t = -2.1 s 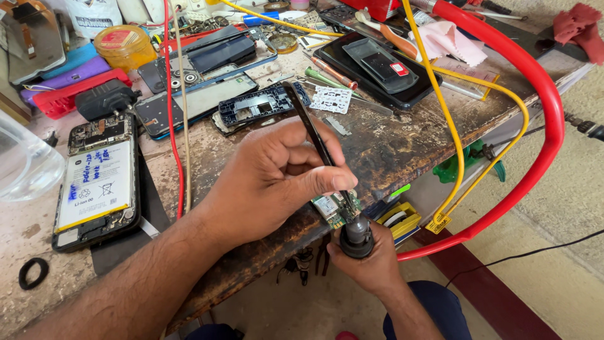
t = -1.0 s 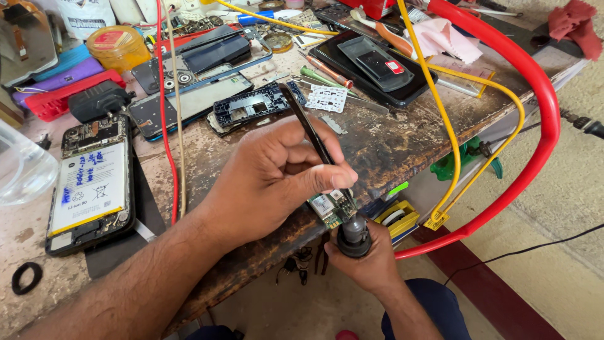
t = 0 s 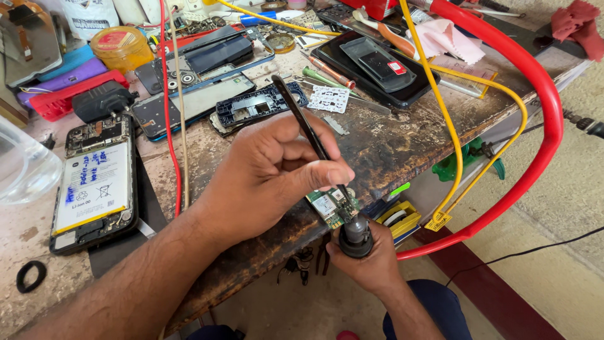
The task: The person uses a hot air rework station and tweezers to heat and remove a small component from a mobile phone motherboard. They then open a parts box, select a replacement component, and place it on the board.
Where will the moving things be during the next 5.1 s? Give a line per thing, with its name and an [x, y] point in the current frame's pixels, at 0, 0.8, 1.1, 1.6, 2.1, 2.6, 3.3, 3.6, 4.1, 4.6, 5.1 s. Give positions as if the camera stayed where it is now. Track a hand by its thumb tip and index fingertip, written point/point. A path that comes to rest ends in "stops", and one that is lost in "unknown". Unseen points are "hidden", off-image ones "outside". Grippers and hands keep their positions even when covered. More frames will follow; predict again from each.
right hand: [329, 250]/[342, 245] [328, 249]/[341, 245] [328, 248]/[341, 243] [329, 249]/[341, 243] [329, 249]/[341, 243] [328, 249]/[342, 243] [329, 248]/[334, 236] stops

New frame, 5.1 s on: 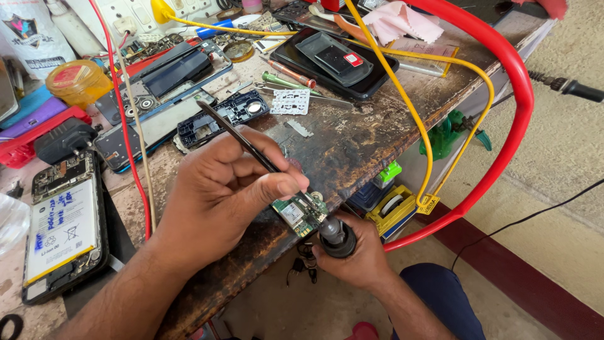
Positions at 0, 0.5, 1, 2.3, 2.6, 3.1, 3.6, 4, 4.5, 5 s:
black tweezers: [260, 158] [263, 160] [263, 160] [263, 161] [263, 162] [264, 163] [255, 162] [263, 161] [230, 134] [188, 259]
left hand: [287, 182]/[280, 168] [290, 185]/[285, 171] [288, 185]/[283, 169] [287, 189]/[282, 173] [288, 191]/[283, 175] [289, 190]/[285, 176] [280, 188]/[274, 170] [290, 187]/[286, 173] [271, 163]/[265, 141] [248, 249]/[217, 229]

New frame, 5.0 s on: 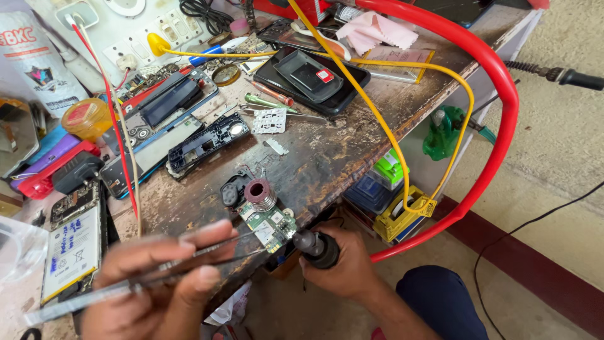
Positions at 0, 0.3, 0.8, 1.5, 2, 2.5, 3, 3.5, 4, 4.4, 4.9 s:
black tweezers: [151, 279] [243, 298] [245, 292] [250, 294] [211, 292] [214, 289] [219, 286] [220, 282] [216, 283] [192, 273] [168, 246]
left hand: [210, 266]/[181, 249] [260, 310]/[223, 296] [250, 291]/[219, 297] [264, 290]/[231, 295] [250, 268]/[221, 271] [256, 264]/[229, 268] [258, 266]/[232, 266] [258, 262]/[236, 262] [256, 264]/[234, 263] [227, 254]/[206, 255] [205, 238]/[185, 233]

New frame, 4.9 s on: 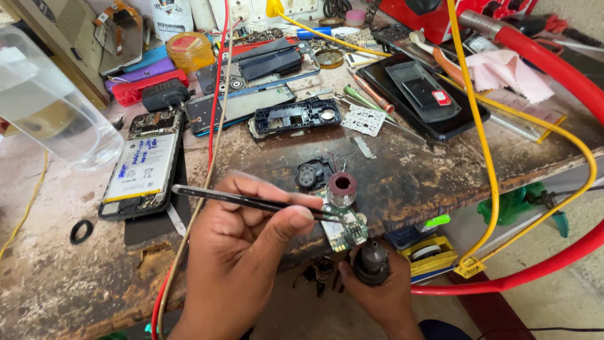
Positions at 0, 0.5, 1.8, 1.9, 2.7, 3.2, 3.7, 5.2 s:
black tweezers: [260, 204] [266, 211] [270, 213] [269, 212] [270, 215] [267, 211] [254, 195] [242, 109]
hot air gun with red hose: [371, 265] [369, 265] [367, 265] [367, 264] [369, 266] [375, 268] [431, 269] [426, 167]
small silver phone connector: [360, 238] [360, 238] [360, 238] [360, 238] [360, 238] [354, 233] hidden [273, 135]
left hand: [297, 212]/[279, 199] [303, 222]/[286, 209] [312, 225]/[297, 209] [312, 225]/[297, 208] [313, 227]/[296, 211] [310, 222]/[290, 207] [285, 194]/[273, 191] [264, 112]/[254, 115]
right hand: [343, 267]/[355, 260] [341, 265]/[351, 254] [336, 269]/[344, 252] [336, 269]/[344, 251] [339, 271]/[345, 258] [346, 271]/[354, 247] [389, 285]/[415, 247] [420, 210]/[440, 159]

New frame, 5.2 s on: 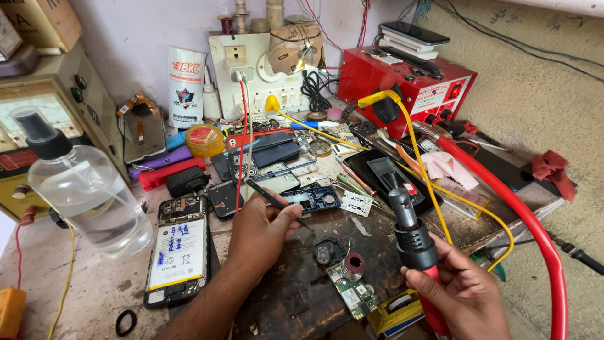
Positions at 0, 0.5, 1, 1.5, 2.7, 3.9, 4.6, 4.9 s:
black tweezers: [278, 204] [280, 195] [280, 195] [281, 192] [275, 188] [300, 205] [374, 208] [399, 208]
hot air gun with red hose: [416, 248] [452, 207] [421, 74] [392, 71] [377, 79] stops
left hand: [296, 207]/[286, 207] [301, 202]/[290, 196] [298, 198]/[291, 198] [303, 196]/[295, 193] [298, 199]/[294, 190] [316, 218]/[311, 205] [332, 234]/[329, 211] [285, 236]/[297, 227]
right hand: [414, 277]/[421, 237] [451, 240]/[453, 201] [423, 104]/[437, 77] [394, 102]/[408, 70] [428, 131]/[437, 105] [333, 231]/[331, 207] [344, 223]/[344, 206] [428, 203]/[430, 203]

